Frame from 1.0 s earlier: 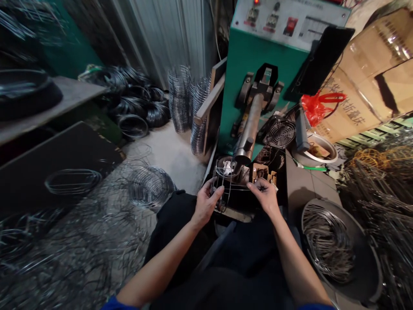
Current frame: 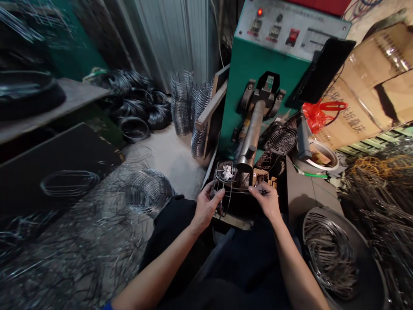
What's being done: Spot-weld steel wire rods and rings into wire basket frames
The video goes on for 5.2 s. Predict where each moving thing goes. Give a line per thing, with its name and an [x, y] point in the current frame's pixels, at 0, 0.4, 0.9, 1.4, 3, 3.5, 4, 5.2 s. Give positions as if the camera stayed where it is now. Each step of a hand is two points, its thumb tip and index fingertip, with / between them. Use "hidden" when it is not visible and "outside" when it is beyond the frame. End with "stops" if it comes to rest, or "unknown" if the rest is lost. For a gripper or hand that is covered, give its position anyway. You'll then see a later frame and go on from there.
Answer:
wire basket frame: [232, 189] [234, 187] [233, 185] [233, 184] [236, 188] [232, 195] [230, 206] [233, 198]
curved steel wire rod: hidden hidden hidden hidden hidden hidden [336, 217] [242, 202]
left hand: [224, 189]/[219, 180] [227, 186]/[223, 178] [227, 184]/[223, 175] [227, 182]/[224, 175] [238, 188]/[229, 183] [231, 200]/[223, 193] [224, 214]/[218, 202] [221, 203]/[216, 194]
right hand: [250, 187]/[260, 197] [252, 185]/[263, 194] [252, 183]/[263, 192] [252, 181]/[263, 191] [314, 258]/[317, 257] [312, 241]/[314, 244] [345, 223]/[335, 225] [260, 193]/[270, 205]

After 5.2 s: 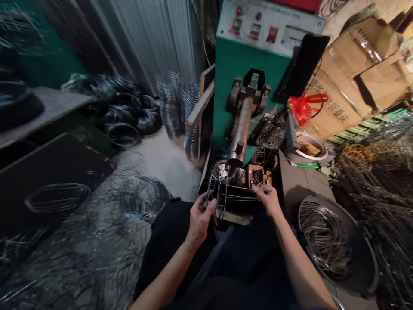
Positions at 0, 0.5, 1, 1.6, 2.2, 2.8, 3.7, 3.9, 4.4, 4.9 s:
wire basket frame: [228, 195] [228, 193] [228, 191] [231, 189] [221, 197] [218, 243] [224, 196] [226, 193] [230, 188] [231, 187]
curved steel wire rod: [237, 197] [236, 195] [235, 193] [238, 191] [230, 207] [231, 250] [231, 202] [233, 197] [235, 193] [236, 192]
left hand: [217, 200]/[212, 192] [216, 196]/[212, 188] [216, 194]/[212, 186] [219, 188]/[216, 182] [201, 221]/[204, 205] [201, 253]/[202, 238] [214, 195]/[208, 186] [213, 188]/[211, 181] [217, 183]/[214, 175] [219, 180]/[217, 173]

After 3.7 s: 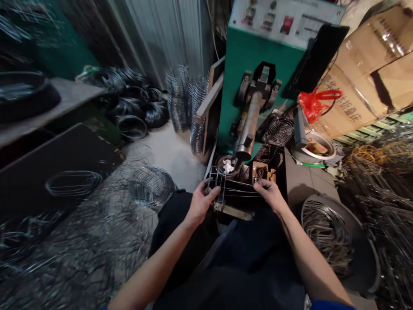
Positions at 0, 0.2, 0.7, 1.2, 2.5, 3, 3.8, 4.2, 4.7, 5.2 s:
wire basket frame: [229, 189] [231, 185] [235, 181] [236, 181] [235, 177] [237, 174] [245, 241] [233, 246] [234, 238] [234, 234]
curved steel wire rod: [236, 195] [238, 190] [240, 187] [241, 186] hidden hidden hidden hidden hidden hidden
left hand: [221, 187]/[214, 179] [220, 180]/[217, 174] [224, 175]/[220, 168] [225, 172]/[223, 167] [222, 174]/[222, 171] [225, 168]/[223, 166] [214, 226]/[217, 234] [223, 207]/[227, 204] [226, 195]/[226, 196] [225, 181]/[219, 188]
right hand: [254, 184]/[263, 194] [254, 180]/[264, 190] [256, 175]/[267, 183] [256, 174]/[269, 181] [252, 175]/[259, 183] [253, 170]/[260, 178] [274, 202]/[268, 199] [249, 207]/[244, 201] [249, 199]/[245, 192] [248, 185]/[243, 180]

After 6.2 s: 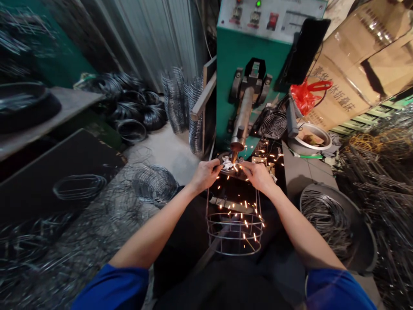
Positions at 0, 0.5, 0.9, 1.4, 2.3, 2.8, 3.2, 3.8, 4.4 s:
wire basket frame: [234, 214] [234, 216] [234, 215] [230, 210] [239, 200] [228, 190] [226, 184] [219, 177] [215, 171]
small bent wire hook: hidden hidden hidden hidden hidden [314, 251] [243, 177] [229, 169] [228, 165]
left hand: [221, 166]/[214, 173] [221, 166]/[216, 172] [220, 166]/[217, 172] [212, 172]/[210, 168] [234, 219]/[222, 211] [223, 210]/[211, 208] [221, 207]/[209, 206] [214, 200]/[203, 200] [212, 191]/[201, 192]
right hand: [243, 167]/[238, 166] [242, 167]/[238, 164] [243, 169]/[242, 173] [252, 175]/[251, 182] [316, 288]/[314, 284] [324, 257]/[325, 258] [252, 184]/[247, 182] [237, 177]/[231, 174] [234, 168]/[229, 167]

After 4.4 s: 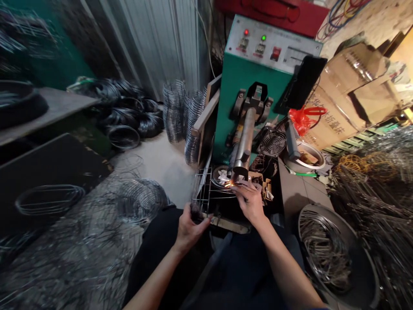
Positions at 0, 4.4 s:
wire basket frame: [214, 192] [214, 217]
left hand: [209, 215]/[197, 215] [206, 242]/[189, 236]
right hand: [235, 190]/[229, 189] [314, 259]/[313, 253]

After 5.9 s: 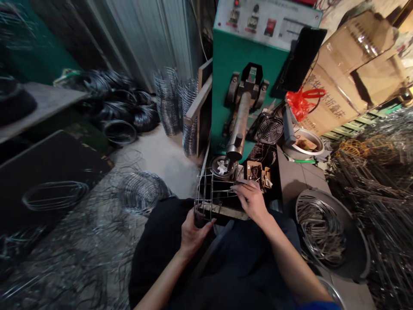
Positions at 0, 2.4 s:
wire basket frame: [216, 193] outside
left hand: [212, 218]/[201, 206] outside
right hand: [237, 191]/[229, 188] [254, 204]/[255, 201]

